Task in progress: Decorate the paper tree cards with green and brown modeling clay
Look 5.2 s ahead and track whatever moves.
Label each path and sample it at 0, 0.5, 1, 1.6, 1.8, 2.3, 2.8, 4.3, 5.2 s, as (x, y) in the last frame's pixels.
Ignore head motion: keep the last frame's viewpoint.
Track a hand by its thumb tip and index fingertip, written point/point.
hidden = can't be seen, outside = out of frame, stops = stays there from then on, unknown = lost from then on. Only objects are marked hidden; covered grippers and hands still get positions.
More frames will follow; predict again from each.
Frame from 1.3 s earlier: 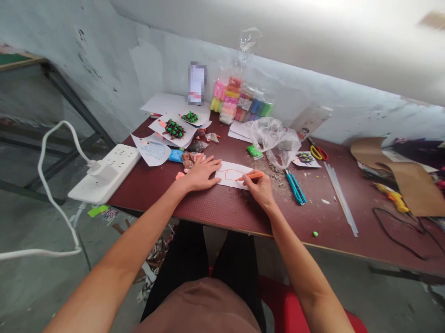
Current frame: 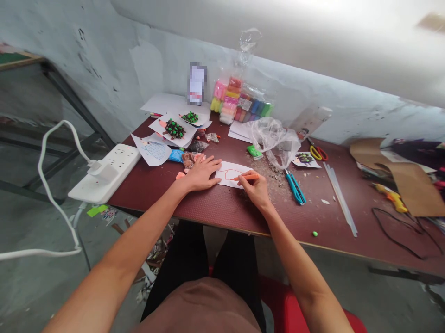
orange marker pen: (246, 178) (249, 178) (259, 178) (260, 178) (259, 178) (259, 178) (260, 178) (264, 177) (235, 170)
right hand: (238, 175)/(237, 181) (242, 175)/(240, 182) (251, 176)/(253, 182) (253, 175)/(254, 181) (253, 176)/(254, 181) (254, 177)/(254, 182) (254, 176)/(255, 182) (258, 176)/(258, 181) (230, 168)/(231, 172)

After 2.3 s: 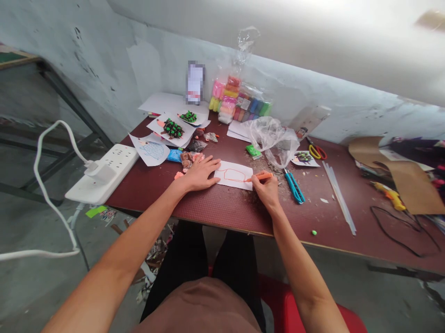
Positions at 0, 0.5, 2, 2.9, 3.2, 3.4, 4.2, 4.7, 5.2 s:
orange marker pen: (258, 178) (259, 177) (263, 177) (234, 169) (234, 171) (235, 171) (232, 173) (231, 173) (237, 177)
right hand: (252, 176)/(253, 181) (253, 175)/(254, 181) (257, 175)/(257, 180) (229, 167)/(230, 171) (229, 169)/(228, 171) (230, 168)/(229, 172) (227, 171)/(225, 172) (227, 171)/(225, 174) (234, 175)/(235, 181)

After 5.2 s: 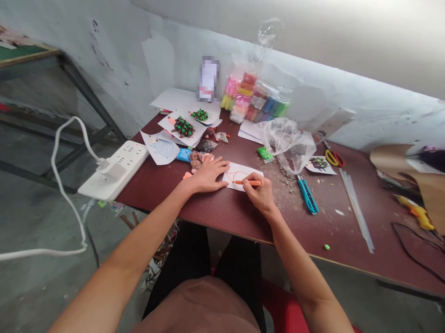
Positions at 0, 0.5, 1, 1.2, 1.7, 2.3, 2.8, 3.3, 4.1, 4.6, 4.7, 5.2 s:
orange marker pen: (248, 182) (254, 180) (250, 179) (243, 178) (239, 177) (260, 176) (266, 166) (258, 168) (250, 177) (251, 178) (253, 178) (260, 178)
left hand: (227, 183)/(231, 169) (227, 183)/(231, 169) (227, 183)/(231, 167) (227, 183)/(230, 169) (227, 183)/(230, 171) (227, 179)/(233, 168) (226, 161)/(233, 159) (227, 164)/(231, 165) (229, 184)/(234, 175) stops
right hand: (244, 180)/(245, 187) (252, 176)/(252, 183) (246, 176)/(242, 176) (239, 176)/(235, 175) (235, 176)/(232, 176) (260, 166)/(256, 178) (266, 154)/(263, 166) (255, 158)/(253, 171) (245, 174)/(244, 181) (247, 175)/(247, 184) (249, 175)/(248, 184) (257, 175)/(255, 184)

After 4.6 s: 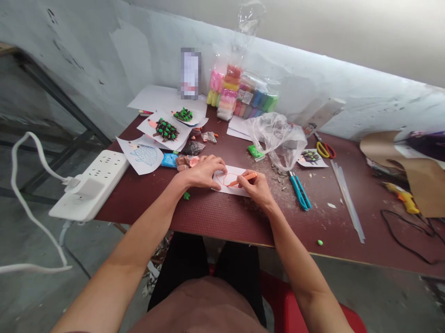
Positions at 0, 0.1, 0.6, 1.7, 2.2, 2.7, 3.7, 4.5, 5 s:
orange marker pen: (242, 179) (244, 179) (251, 179) (258, 172) (262, 168) (250, 174) (249, 174) (255, 174) (258, 174)
left hand: (220, 187)/(225, 176) (220, 187)/(225, 176) (219, 187)/(225, 176) (221, 186)/(228, 172) (218, 165)/(219, 164) (220, 165)/(225, 167) (221, 166)/(225, 169) (220, 166)/(225, 169) (224, 185)/(225, 169)
right hand: (237, 177)/(238, 186) (239, 177)/(239, 186) (248, 176)/(246, 186) (257, 165)/(255, 177) (255, 165)/(252, 161) (244, 169)/(242, 176) (245, 170)/(243, 177) (252, 172)/(247, 178) (254, 172)/(249, 179)

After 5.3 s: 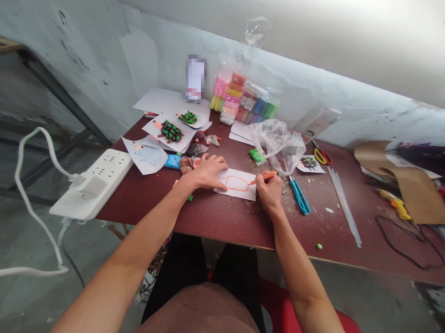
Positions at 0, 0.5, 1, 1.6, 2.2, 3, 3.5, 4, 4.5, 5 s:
orange marker pen: (261, 179) (247, 167) (227, 153) (226, 155) (229, 158) (253, 162) (242, 169) stops
left hand: (225, 188)/(227, 173) (220, 169)/(227, 167) (216, 162)/(220, 163) (220, 165)/(221, 166) (220, 166)/(220, 167) (220, 166)/(222, 167) (224, 169)/(227, 171) stops
right hand: (259, 176)/(257, 183) (241, 168)/(236, 160) (234, 157)/(226, 151) (232, 157)/(226, 156) (234, 159)/(230, 158) (258, 149)/(259, 161) (250, 163)/(246, 167) (242, 164)/(244, 174) stops

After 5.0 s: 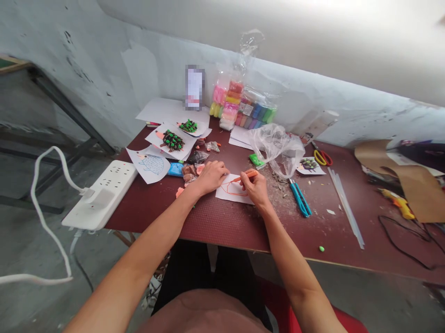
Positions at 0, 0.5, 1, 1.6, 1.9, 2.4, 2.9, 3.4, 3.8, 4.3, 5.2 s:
orange marker pen: (244, 177) (246, 176) (252, 176) (257, 178) (256, 178) (252, 178) (259, 181) (262, 185) (262, 185) (261, 181) (231, 164)
right hand: (239, 171)/(242, 180) (241, 170)/(243, 178) (249, 171)/(249, 180) (255, 174)/(254, 180) (253, 173)/(252, 181) (249, 173)/(249, 182) (256, 177)/(257, 187) (260, 180)/(260, 189) (260, 180)/(260, 189) (259, 175)/(259, 184) (236, 169)/(230, 169)

